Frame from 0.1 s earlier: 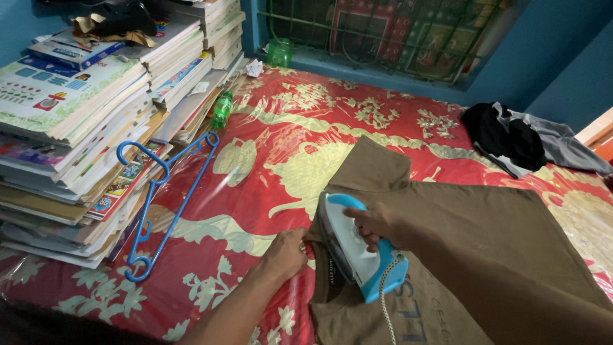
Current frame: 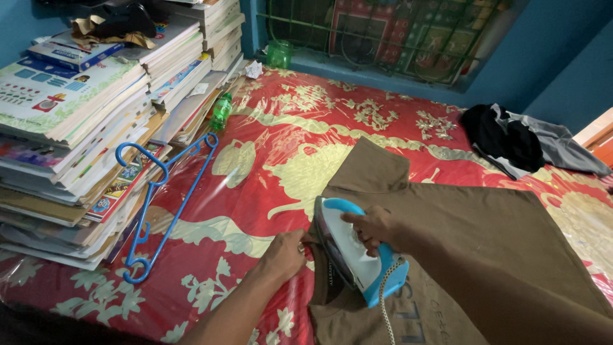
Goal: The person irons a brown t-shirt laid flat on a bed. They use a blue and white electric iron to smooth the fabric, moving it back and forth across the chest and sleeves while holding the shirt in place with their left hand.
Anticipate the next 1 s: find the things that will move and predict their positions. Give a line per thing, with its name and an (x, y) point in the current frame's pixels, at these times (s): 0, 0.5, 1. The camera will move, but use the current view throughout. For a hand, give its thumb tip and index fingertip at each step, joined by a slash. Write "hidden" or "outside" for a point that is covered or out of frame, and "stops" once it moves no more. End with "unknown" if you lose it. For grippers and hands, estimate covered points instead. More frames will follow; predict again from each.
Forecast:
blue and white electric iron: (360, 250) (363, 257) (368, 265)
right hand: (343, 215)/(359, 232) (346, 225)/(367, 239) (354, 233)/(368, 250)

